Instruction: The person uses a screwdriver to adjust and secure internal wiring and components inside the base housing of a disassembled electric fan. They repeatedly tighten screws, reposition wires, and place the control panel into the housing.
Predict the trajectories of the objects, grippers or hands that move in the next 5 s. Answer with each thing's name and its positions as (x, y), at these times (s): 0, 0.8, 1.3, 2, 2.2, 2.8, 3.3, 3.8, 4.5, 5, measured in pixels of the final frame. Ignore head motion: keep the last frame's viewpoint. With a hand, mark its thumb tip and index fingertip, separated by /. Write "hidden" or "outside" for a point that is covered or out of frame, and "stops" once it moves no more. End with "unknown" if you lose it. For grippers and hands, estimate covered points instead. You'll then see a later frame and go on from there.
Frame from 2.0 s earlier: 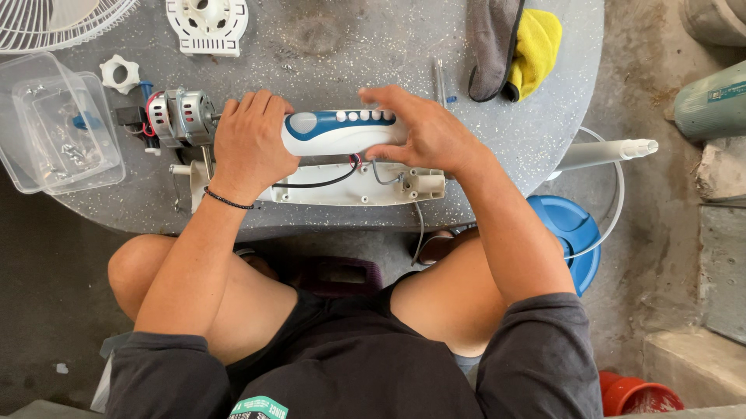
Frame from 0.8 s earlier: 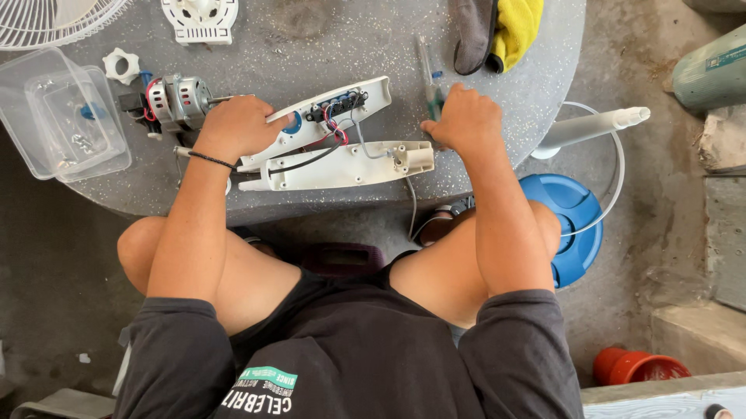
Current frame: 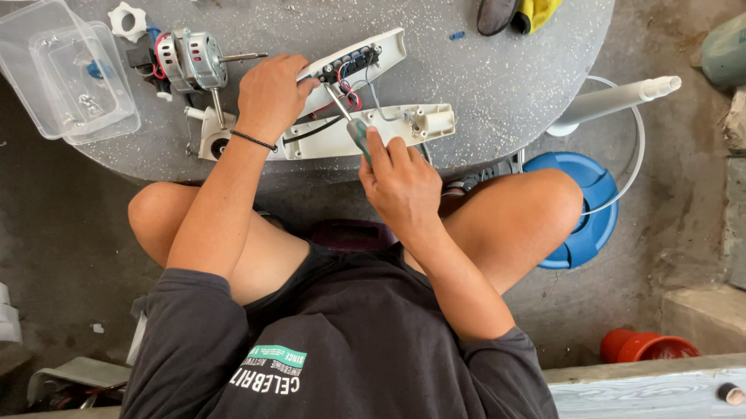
green-handled screwdriver: (357, 128) (347, 127) (346, 126) (343, 125) (343, 125) (342, 124) (343, 123) (342, 125) (388, 125) (464, 61)
left hand: (317, 83)/(305, 72) (317, 83)/(300, 80) (319, 83)/(300, 80) (318, 82)/(303, 77) (317, 81)/(302, 77) (318, 82)/(302, 77) (321, 83)/(302, 77) (322, 83)/(303, 78) (331, 92)/(317, 80) (328, 83)/(325, 68)
right hand: (367, 155)/(370, 126) (363, 151)/(364, 118) (371, 147)/(356, 116) (359, 147)/(348, 118) (356, 138)/(352, 112) (350, 140)/(360, 110) (358, 138)/(352, 115) (356, 137)/(350, 114) (416, 130)/(414, 125) (460, 88)/(473, 67)

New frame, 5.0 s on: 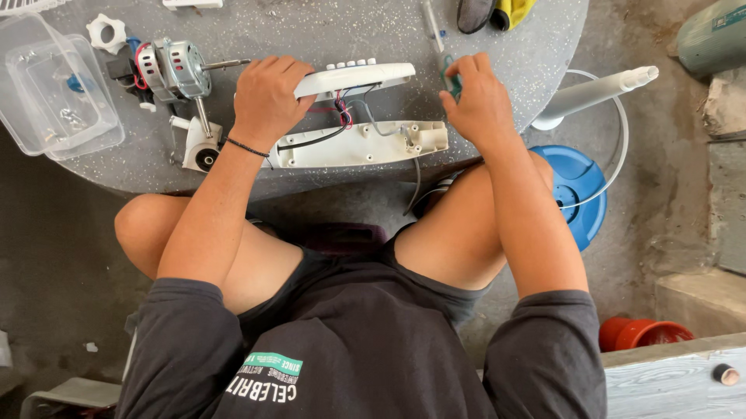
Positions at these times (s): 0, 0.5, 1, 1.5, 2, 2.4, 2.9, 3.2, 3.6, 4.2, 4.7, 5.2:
green-handled screwdriver: (446, 64) (439, 9) (439, 9) (439, 9) (439, 9) (439, 9) (439, 9) (437, 34) (461, 35) (321, 120) (306, 121) (308, 119)
left hand: (312, 91)/(309, 77) (302, 81)/(307, 63) (300, 93)/(304, 56) (292, 70)/(302, 51) (299, 67)/(303, 52) (296, 64)/(301, 50) (314, 92)/(305, 78) (310, 95)/(298, 85) (313, 103)/(303, 74) (311, 98)/(298, 82) stops
right hand: (443, 91)/(454, 70) (369, 98)/(364, 52) (370, 105)/(360, 67) (372, 105)/(372, 59) (368, 108)/(345, 60) (370, 102)/(374, 50) (374, 52)/(386, 21) (417, 66)/(434, 52) (459, 70)/(476, 54) (350, 160)/(352, 140) (349, 158)/(349, 135) (352, 159)/(346, 136)

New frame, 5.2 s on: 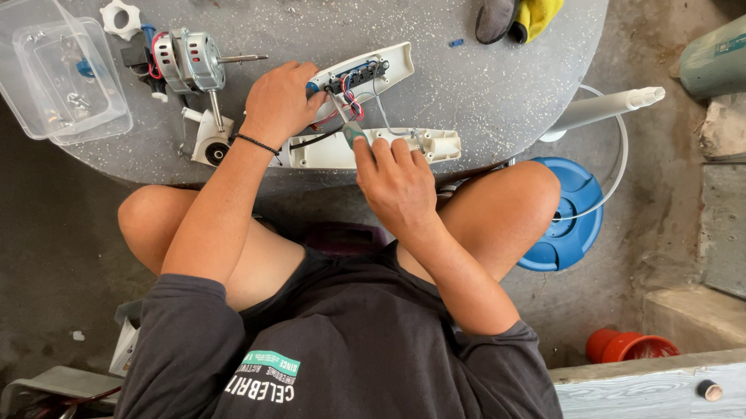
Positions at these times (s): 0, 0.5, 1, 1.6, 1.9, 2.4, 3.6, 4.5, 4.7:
green-handled screwdriver: (352, 130) (352, 123) (354, 122) (430, 106) (435, 105) (429, 100) (439, 105) (446, 83) (439, 79)
left hand: (324, 96)/(313, 81) (324, 93)/(313, 82) (324, 94)/(313, 83) (325, 94)/(312, 80) (327, 96)/(313, 78) (330, 97)/(317, 79) (330, 99)/(317, 84) (205, 92)/(195, 86) (230, 110)/(226, 99)
right hand: (366, 162)/(362, 138) (362, 150)/(361, 125) (362, 149)/(361, 127) (427, 127)/(431, 104) (427, 128)/(433, 106) (430, 123)/(432, 103) (438, 118)/(451, 98) (449, 108)/(462, 75) (442, 93)/(452, 64)

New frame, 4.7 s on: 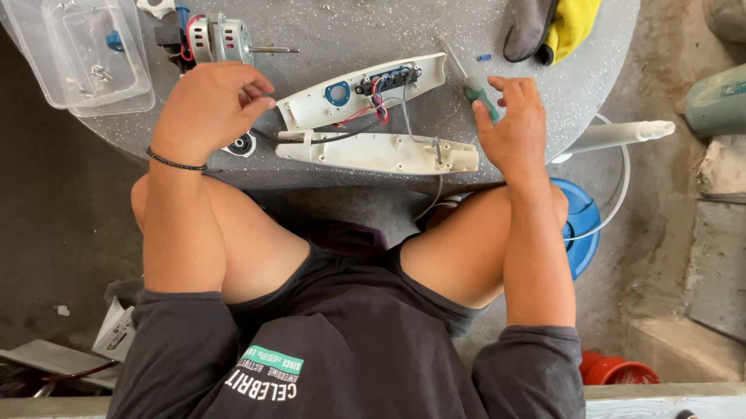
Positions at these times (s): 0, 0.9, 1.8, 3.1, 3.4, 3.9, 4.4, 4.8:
clear plastic container of screws: (98, 51) (98, 51) (98, 51) (98, 51) (114, 66) (99, 69) (66, 60) outside
left hand: (268, 103)/(265, 91) outside outside (65, 80)/(29, 80) (77, 92)/(71, 94) (53, 76)/(52, 76) (0, 61)/(4, 65) outside
right hand: (477, 107)/(491, 81) (469, 92)/(479, 78) (336, 25)/outside (333, 20)/(327, 18) (332, 19)/(327, 18) (330, 20)/(323, 17) (356, 29)/(349, 6) (478, 23)/(482, 12)

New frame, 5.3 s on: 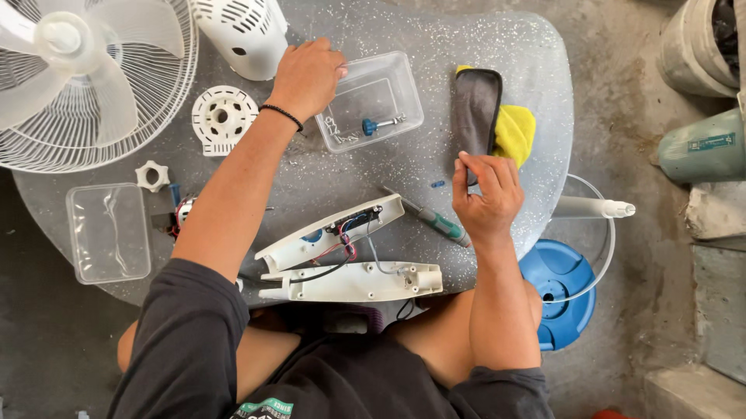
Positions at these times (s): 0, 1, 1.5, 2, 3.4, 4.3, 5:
clear plastic container of screws: (366, 102) (364, 103) (364, 103) (364, 103) (364, 103) (370, 95) (390, 174)
small silver screw: hidden hidden (255, 165) (248, 198) hidden hidden hidden
left hand: (343, 72)/(342, 70) (298, 157)/(293, 154) (245, 173)/(251, 164) (240, 204)/(246, 197) (275, 156)/(277, 134) (327, 115)/(314, 101) (332, 183)/(335, 153)
right hand: (461, 160)/(464, 156) (450, 159)/(452, 156) (444, 158)/(447, 155) (441, 160)/(445, 161) (441, 172)/(445, 167) (439, 164)/(445, 157) (404, 202)/(390, 179)

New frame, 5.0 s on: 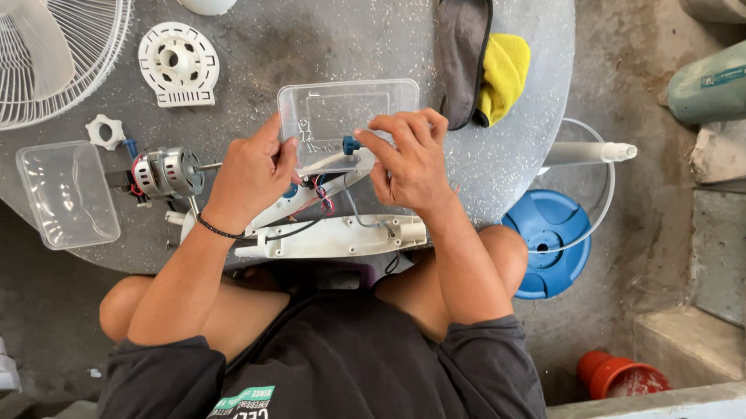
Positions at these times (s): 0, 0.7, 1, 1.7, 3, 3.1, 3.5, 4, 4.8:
clear plastic container of screws: (347, 125) (356, 185) (342, 193) (343, 201) (348, 229) (351, 228) (352, 222) stops
left hand: (298, 143)/(298, 110) (303, 182)/(307, 155) (292, 193)/(298, 159) (291, 201)/(307, 179) (285, 215)/(299, 180) (287, 214)/(301, 179) (284, 212)/(293, 177) (287, 214)/(300, 178) (288, 211)/(295, 174)
right hand: (379, 159)/(359, 134) (359, 210)/(337, 192) (368, 213)/(340, 192) (362, 182)/(354, 163) (354, 232)/(350, 231) (352, 234)/(351, 231) (362, 226)/(358, 221) (354, 233)/(352, 230) (366, 219)/(365, 209)

